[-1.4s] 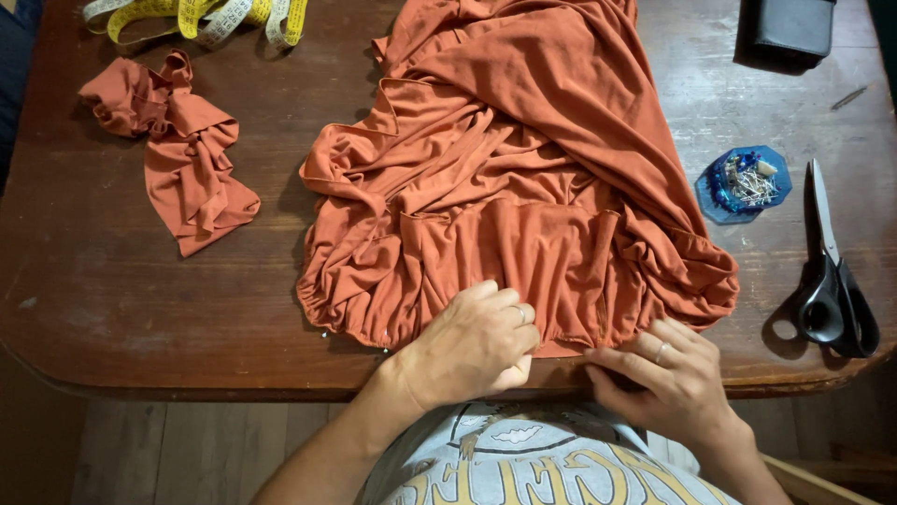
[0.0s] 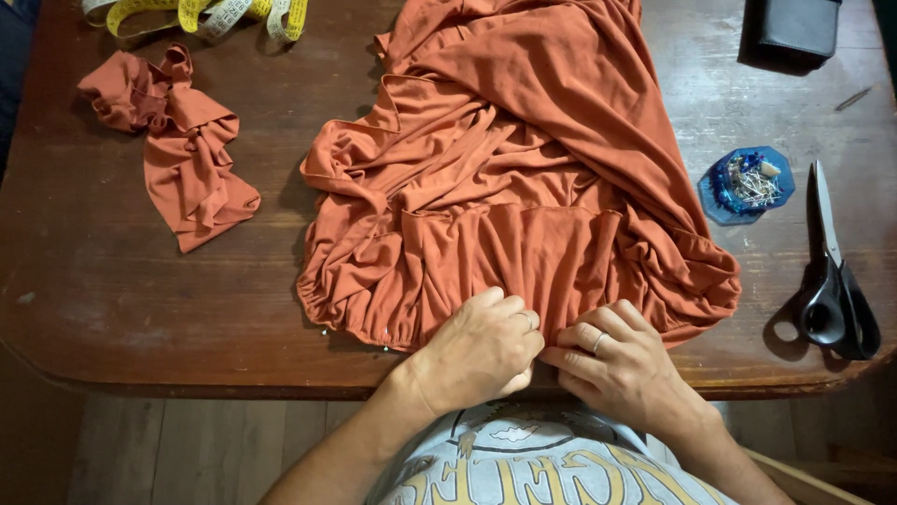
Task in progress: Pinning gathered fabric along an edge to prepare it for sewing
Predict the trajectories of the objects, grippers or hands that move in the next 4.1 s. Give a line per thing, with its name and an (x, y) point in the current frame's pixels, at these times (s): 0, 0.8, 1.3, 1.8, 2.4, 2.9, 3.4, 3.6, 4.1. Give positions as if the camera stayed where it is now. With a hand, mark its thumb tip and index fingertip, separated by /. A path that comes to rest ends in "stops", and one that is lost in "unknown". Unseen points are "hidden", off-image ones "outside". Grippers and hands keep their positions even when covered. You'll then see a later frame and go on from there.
left hand: (527, 350)/(518, 351) (513, 386)/(509, 373) (503, 335)/(493, 338) (491, 348)/(486, 348) (509, 384)/(530, 357) (510, 332)/(508, 349) (507, 344)/(502, 367) (516, 347)/(511, 358) (515, 393)/(529, 375)
right hand: (546, 361)/(544, 352) (548, 367)/(529, 353) (547, 377)/(533, 355) (559, 394)/(536, 355) (565, 385)/(540, 358) stops

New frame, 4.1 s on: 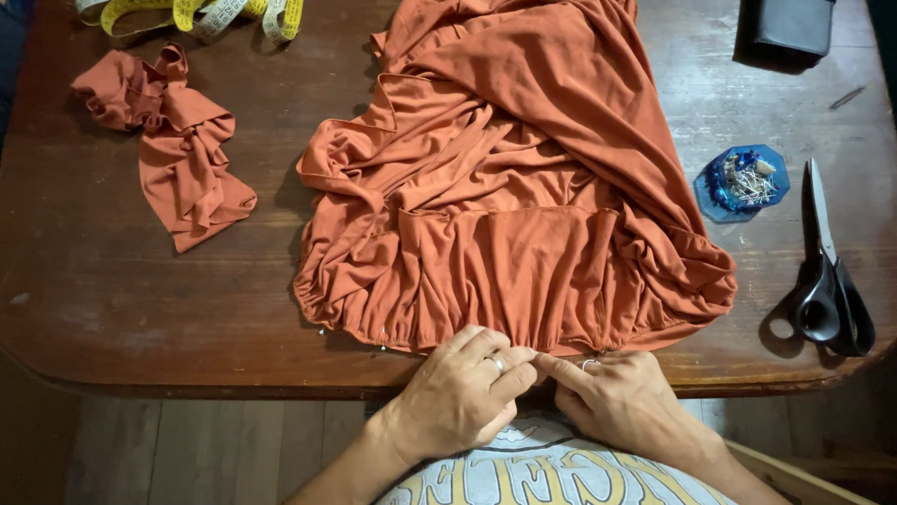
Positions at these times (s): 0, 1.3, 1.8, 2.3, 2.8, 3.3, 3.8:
right hand: (562, 380)/(541, 357) (584, 358)/(565, 347) (554, 360)/(546, 349) (561, 356)/(551, 345) (770, 187)/(771, 193) (758, 186)/(763, 197) (789, 178)/(798, 178)

